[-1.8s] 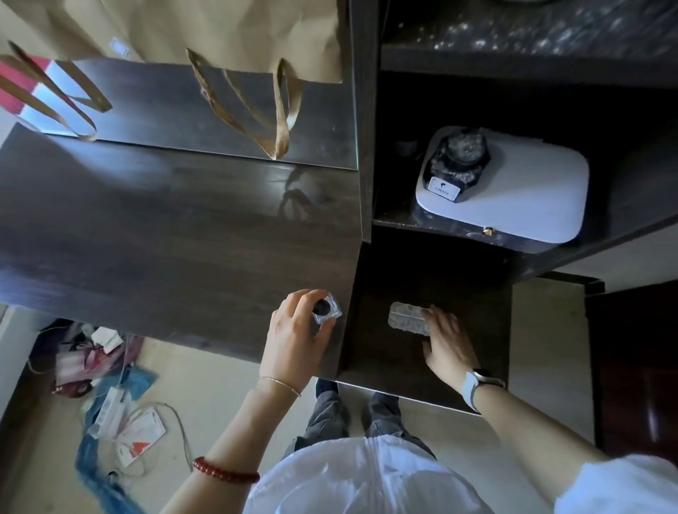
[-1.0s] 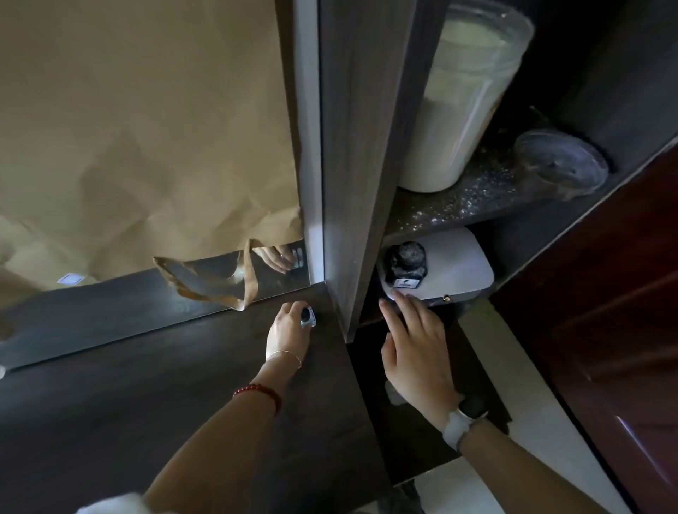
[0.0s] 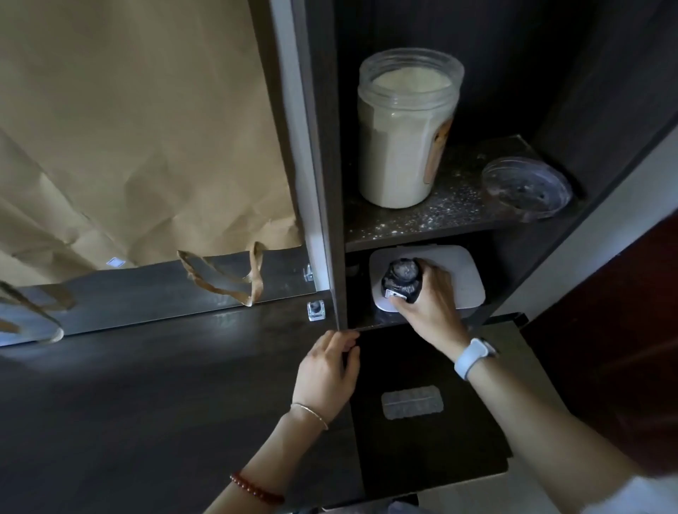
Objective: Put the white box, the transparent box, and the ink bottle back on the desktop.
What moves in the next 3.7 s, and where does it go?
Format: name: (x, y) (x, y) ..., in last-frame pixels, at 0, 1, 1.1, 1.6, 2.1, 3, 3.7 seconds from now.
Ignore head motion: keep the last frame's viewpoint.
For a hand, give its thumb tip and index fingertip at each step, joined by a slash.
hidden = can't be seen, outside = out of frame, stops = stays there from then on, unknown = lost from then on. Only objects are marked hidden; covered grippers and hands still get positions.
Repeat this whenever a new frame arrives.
white box with gold clasp: (432, 276) (442, 334) (438, 354) (228, 472) (107, 470) (149, 412) (149, 412)
large black ink bottle: (402, 281) (510, 358) (508, 381) (308, 471) (152, 474) outside outside
left hand: (354, 347)/(357, 337) (431, 342)/(394, 329) (427, 364)/(390, 347) (171, 496)/(152, 479) (29, 497)/(30, 478) outside outside
right hand: (392, 298)/(413, 265) (483, 368)/(508, 344) (481, 392)/(505, 367) (282, 496)/(307, 453) (129, 492)/(158, 456) outside outside

